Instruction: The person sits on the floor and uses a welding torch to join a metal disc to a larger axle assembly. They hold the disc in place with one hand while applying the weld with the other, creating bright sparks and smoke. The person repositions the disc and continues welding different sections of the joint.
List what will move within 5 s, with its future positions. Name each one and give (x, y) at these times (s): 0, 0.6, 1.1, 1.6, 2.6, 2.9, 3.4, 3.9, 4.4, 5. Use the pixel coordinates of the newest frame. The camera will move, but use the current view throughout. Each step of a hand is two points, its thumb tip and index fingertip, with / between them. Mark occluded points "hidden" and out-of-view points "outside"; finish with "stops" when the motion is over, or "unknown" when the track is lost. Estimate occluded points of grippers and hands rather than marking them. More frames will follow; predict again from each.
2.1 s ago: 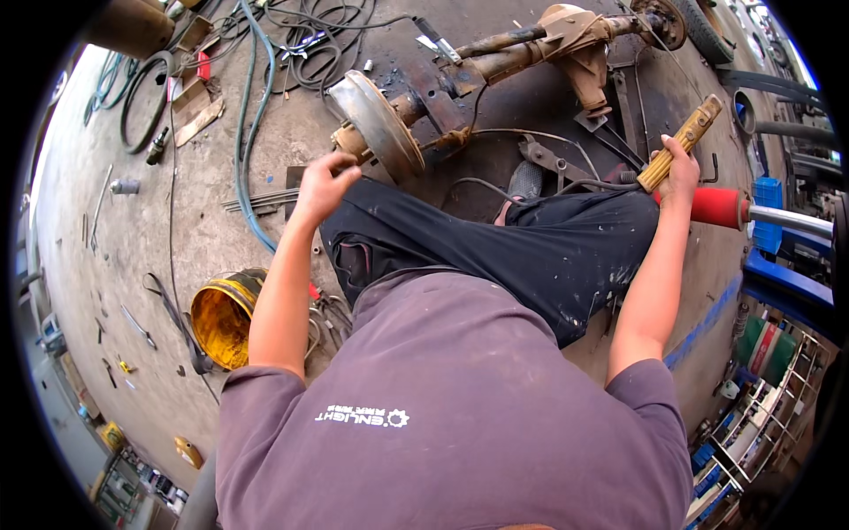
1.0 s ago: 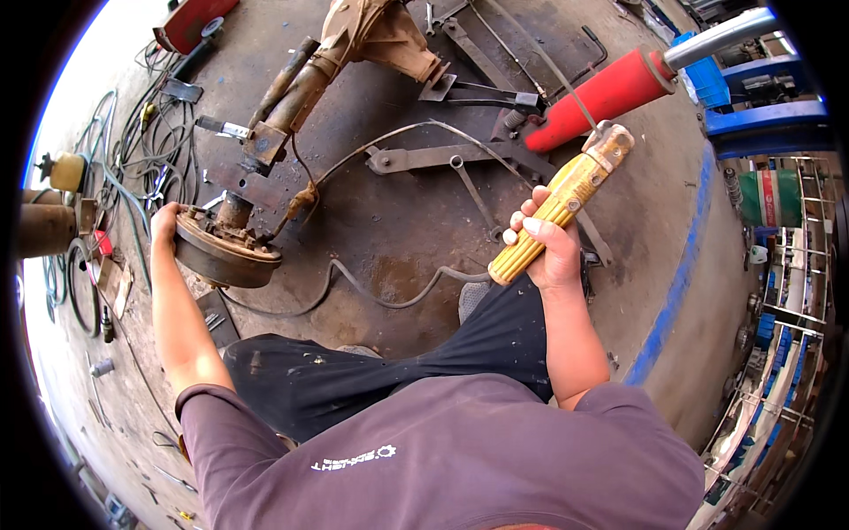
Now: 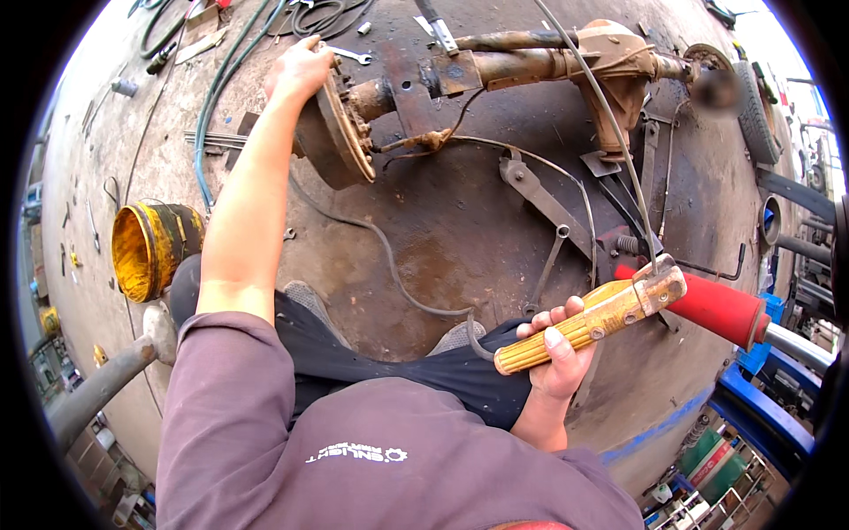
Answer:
yellow welding electrode holder: (593, 321) (525, 303) (424, 212) (411, 165) (386, 95) (379, 99) (395, 110) (396, 124) (404, 135) (409, 134)
round metal brake drum on axle: (332, 130) (347, 114) (352, 107) (351, 107) (352, 111) (352, 112) (352, 110) (350, 110) (350, 111) hidden
left hand: (330, 48)/(312, 37) (345, 53)/(335, 42) (345, 59)/(340, 49) (341, 64)/(338, 53) stops
right hand: (550, 337)/(575, 298) (429, 328)/(494, 311) (367, 254)/(448, 253) (362, 213)/(449, 204) (335, 157)/(428, 161) (327, 161)/(419, 162) (343, 169)/(432, 172) (341, 182)/(424, 174) (354, 186)/(436, 188) (360, 187)/(442, 192)

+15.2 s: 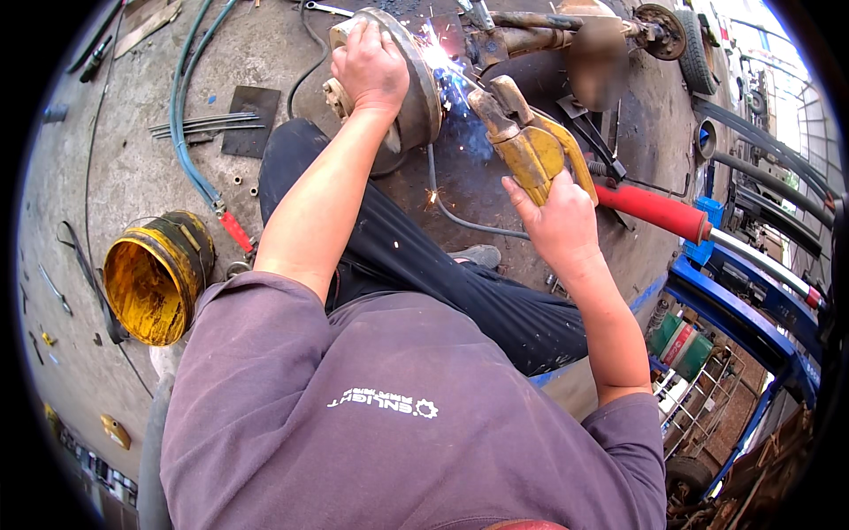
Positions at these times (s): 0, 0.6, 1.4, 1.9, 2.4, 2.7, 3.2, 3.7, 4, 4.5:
yellow welding electrode holder: (527, 150) (525, 150) (527, 153) (526, 156) (524, 157) (524, 156) (528, 157) (589, 188) (585, 190) (587, 200)
round metal brake drum on axle: (390, 82) (390, 82) (390, 83) (391, 82) (390, 82) (390, 82) (391, 82) (392, 86) (402, 89) (373, 67)
left hand: (386, 37)/(376, 24) (387, 37)/(377, 25) (385, 38)/(377, 25) (385, 36)/(375, 23) (384, 36)/(374, 23) (384, 36)/(374, 23) (383, 35)/(373, 23) (392, 22)/(359, 13) (430, 71)/(381, 36) (389, 26)/outside
right hand: (507, 185)/(547, 180) (506, 185)/(548, 182) (505, 188)/(546, 184) (506, 189)/(545, 185) (507, 190)/(545, 186) (507, 190)/(545, 186) (509, 193)/(546, 188) (565, 196)/(568, 194) (563, 196)/(567, 192) (559, 216)/(567, 208)

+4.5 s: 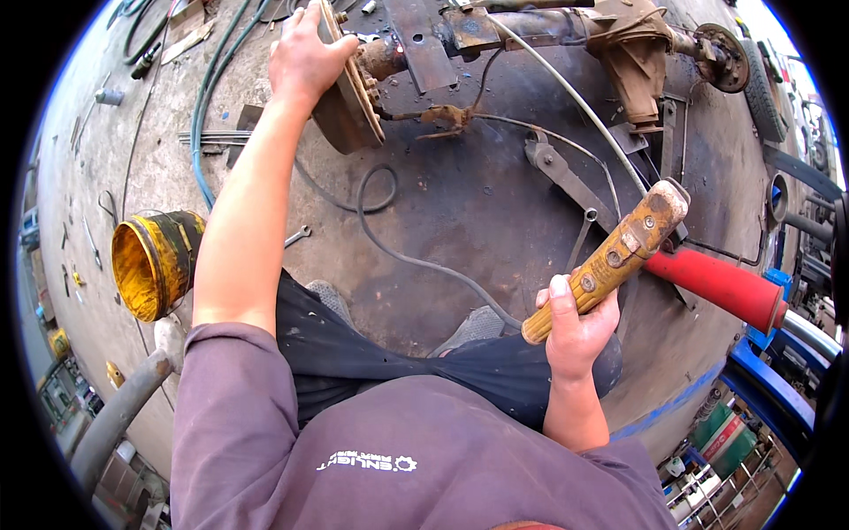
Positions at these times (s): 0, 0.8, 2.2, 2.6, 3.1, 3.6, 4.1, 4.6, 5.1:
yellow welding electrode holder: (606, 262) (473, 165) (446, 150) stops
round metal brake drum on axle: (340, 82) (352, 48) (363, 46) hidden hidden hidden hidden hidden hidden
left hand: (350, 35)/(315, 4) outside outside unknown
right hand: (556, 284)/(574, 271) (439, 196)/(464, 181) (427, 182)/(450, 172) stops

